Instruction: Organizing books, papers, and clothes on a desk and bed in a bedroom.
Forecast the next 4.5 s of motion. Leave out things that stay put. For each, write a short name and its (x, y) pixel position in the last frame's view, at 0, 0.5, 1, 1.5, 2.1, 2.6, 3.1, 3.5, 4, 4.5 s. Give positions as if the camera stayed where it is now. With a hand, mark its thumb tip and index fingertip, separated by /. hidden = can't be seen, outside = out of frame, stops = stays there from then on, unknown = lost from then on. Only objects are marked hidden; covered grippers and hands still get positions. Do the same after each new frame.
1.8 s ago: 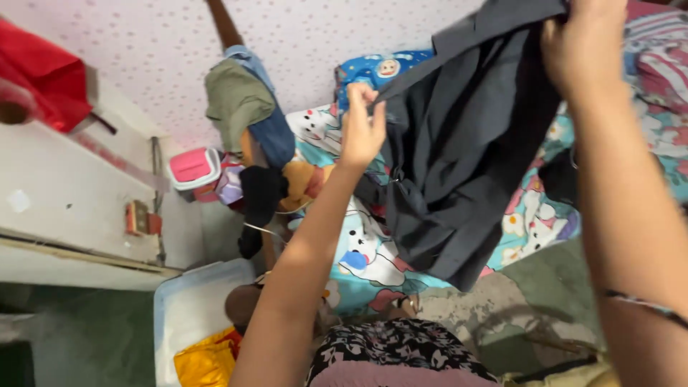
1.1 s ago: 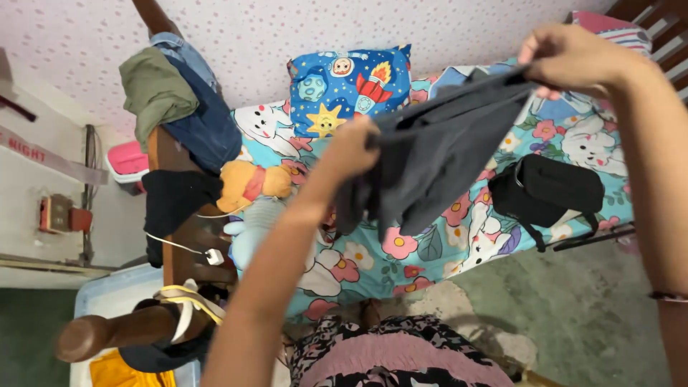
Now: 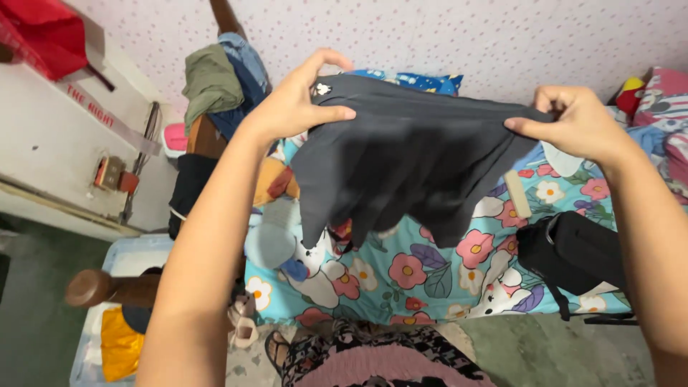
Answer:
dark gray pleated skirt: (403, 151) (432, 179) (380, 174) (304, 184) (232, 110) (230, 131) stops
black T-shirt: (190, 185) (190, 185) (190, 185) (190, 185) (190, 185) (196, 177) (220, 126) (360, 143) (437, 189) (449, 202)
left hand: (352, 113)/(349, 78) (444, 110)/(425, 92) (368, 150)/(362, 122) (235, 124)/(228, 107) (177, 154)/(177, 155) (207, 162)/(197, 143) (208, 80)/(206, 79) (323, 160)/(321, 140) (418, 183)/(421, 133) (422, 195)/(424, 178)
right hand: (514, 126)/(545, 121) (459, 109)/(445, 104) (391, 169)/(386, 131) (287, 162)/(281, 134) (194, 144)/(183, 123) (223, 164)/(225, 139) (230, 97)/(232, 97) (377, 122)/(382, 109) (455, 151)/(454, 139) (491, 199)/(480, 185)

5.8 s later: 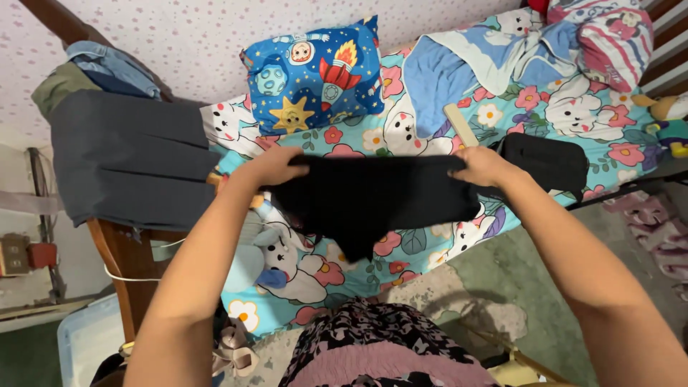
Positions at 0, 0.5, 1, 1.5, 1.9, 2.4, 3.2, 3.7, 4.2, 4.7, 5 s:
black T-shirt: (371, 199) (419, 73) (390, 147) (366, 178) (370, 182) (370, 189) (336, 194) (324, 178) (258, 200) outside outside
left hand: (306, 174)/(302, 161) (287, 52)/(291, 31) (309, 205)/(319, 194) (319, 204)/(314, 196) (324, 157)/(318, 144) (326, 170)/(326, 167) (325, 193)/(313, 188) (311, 177)/(323, 174) (208, 259)/(222, 209) outside outside
right hand: (450, 182)/(457, 167) (561, 61)/(563, 35) (480, 190)/(476, 182) (446, 214)/(448, 210) (418, 165)/(415, 153) (423, 181)/(422, 172) (346, 191)/(355, 184) (328, 195)/(334, 184) (285, 174)/(278, 176) outside outside

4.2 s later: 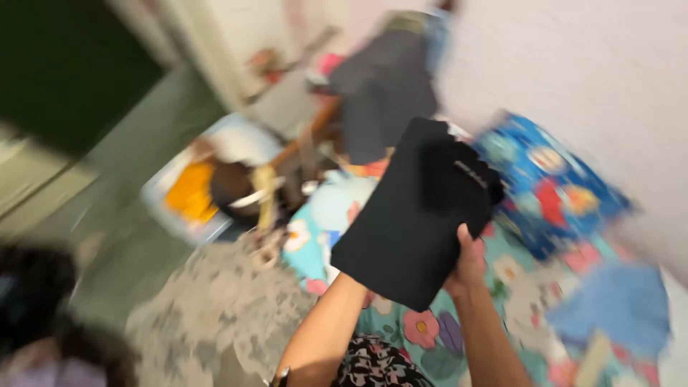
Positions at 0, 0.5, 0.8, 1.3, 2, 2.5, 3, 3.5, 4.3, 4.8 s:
black T-shirt: (417, 213) (113, 231) outside outside outside outside outside outside outside outside
left hand: (350, 201)/(394, 188) (68, 264)/(84, 233) outside outside outside outside outside outside outside outside
right hand: (458, 225)/(445, 216) (130, 215)/(135, 199) outside outside outside outside outside outside outside outside

